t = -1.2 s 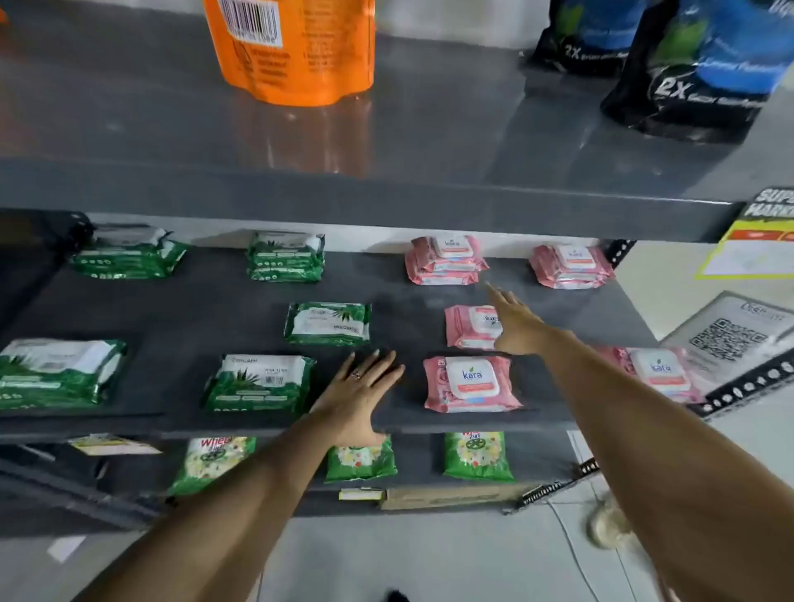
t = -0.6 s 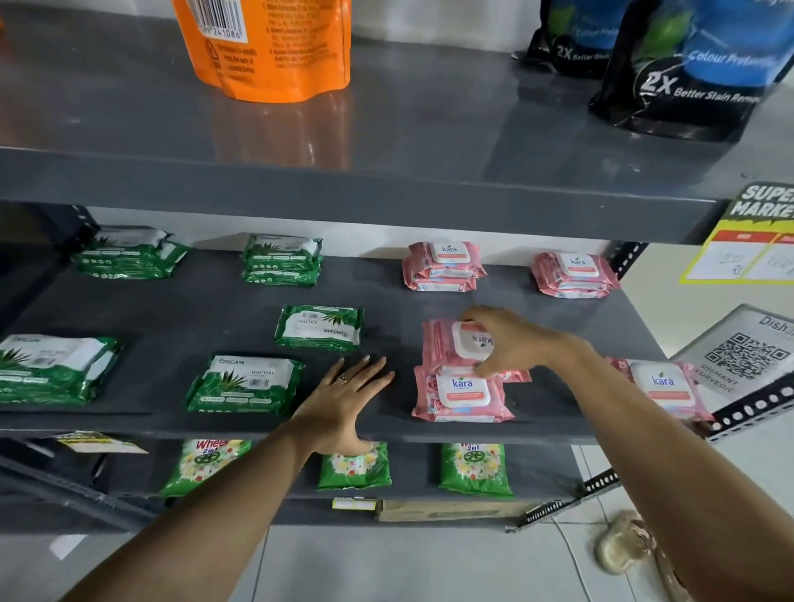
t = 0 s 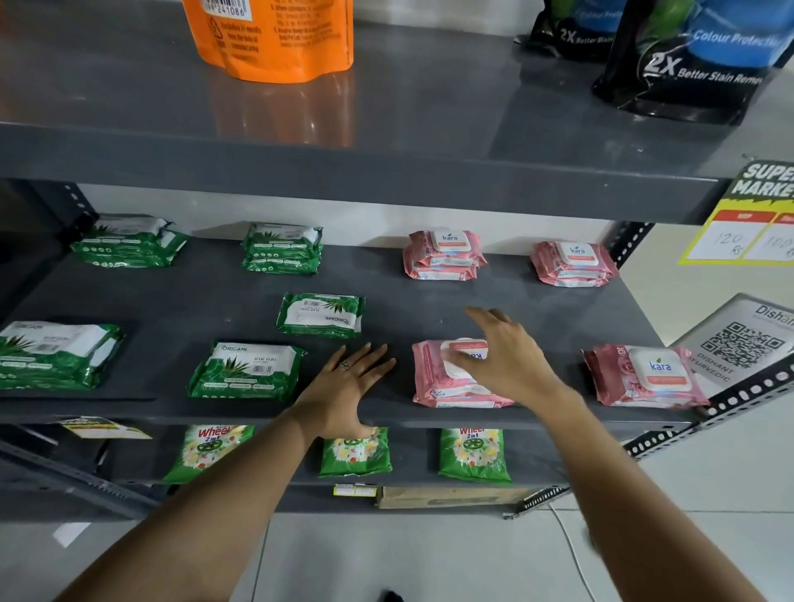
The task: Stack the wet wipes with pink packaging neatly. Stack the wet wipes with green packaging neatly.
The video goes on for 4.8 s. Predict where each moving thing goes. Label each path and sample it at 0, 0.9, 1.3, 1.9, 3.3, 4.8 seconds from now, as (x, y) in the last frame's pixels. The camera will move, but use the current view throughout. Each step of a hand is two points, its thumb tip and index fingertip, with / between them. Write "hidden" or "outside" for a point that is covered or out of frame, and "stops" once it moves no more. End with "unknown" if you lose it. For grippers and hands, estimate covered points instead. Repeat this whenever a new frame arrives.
green wet wipes pack: (320, 314) (320, 314) (320, 314) (320, 314) (320, 314) (239, 355)
left hand: (378, 428)/(393, 355) (379, 429)/(390, 357) (381, 430)/(391, 356) (378, 428)/(392, 357) (381, 431)/(386, 357) (191, 422)/(189, 339)
right hand: (443, 352)/(466, 305) (455, 390)/(449, 339) (449, 369)/(465, 352) (461, 371)/(466, 339) (467, 337)/(478, 312) (246, 388)/(262, 337)

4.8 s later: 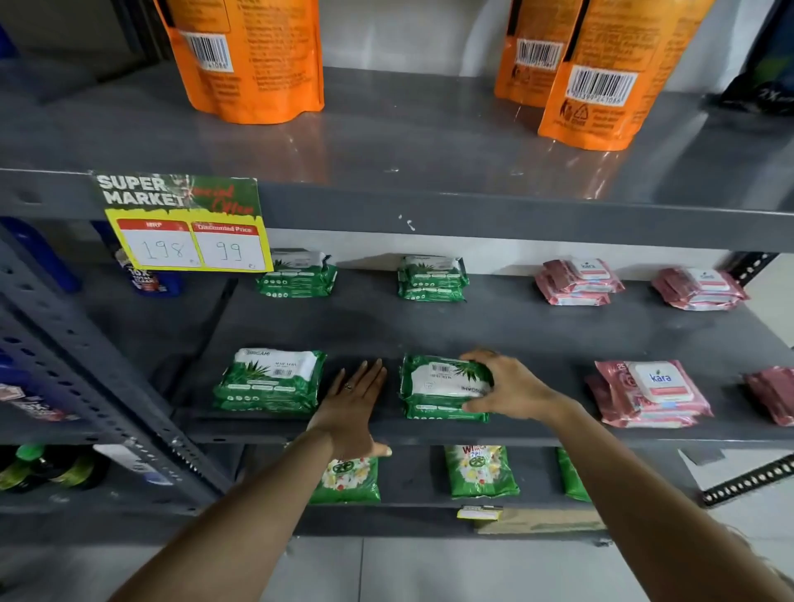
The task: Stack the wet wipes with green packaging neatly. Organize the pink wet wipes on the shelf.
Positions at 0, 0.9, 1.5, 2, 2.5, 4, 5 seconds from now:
right hand: (463, 409)/(460, 362) (464, 374)/(449, 363) (436, 362)/(457, 361) (438, 381)/(447, 355) (448, 397)/(434, 362) (452, 384)/(445, 348) (623, 377)/(640, 355)

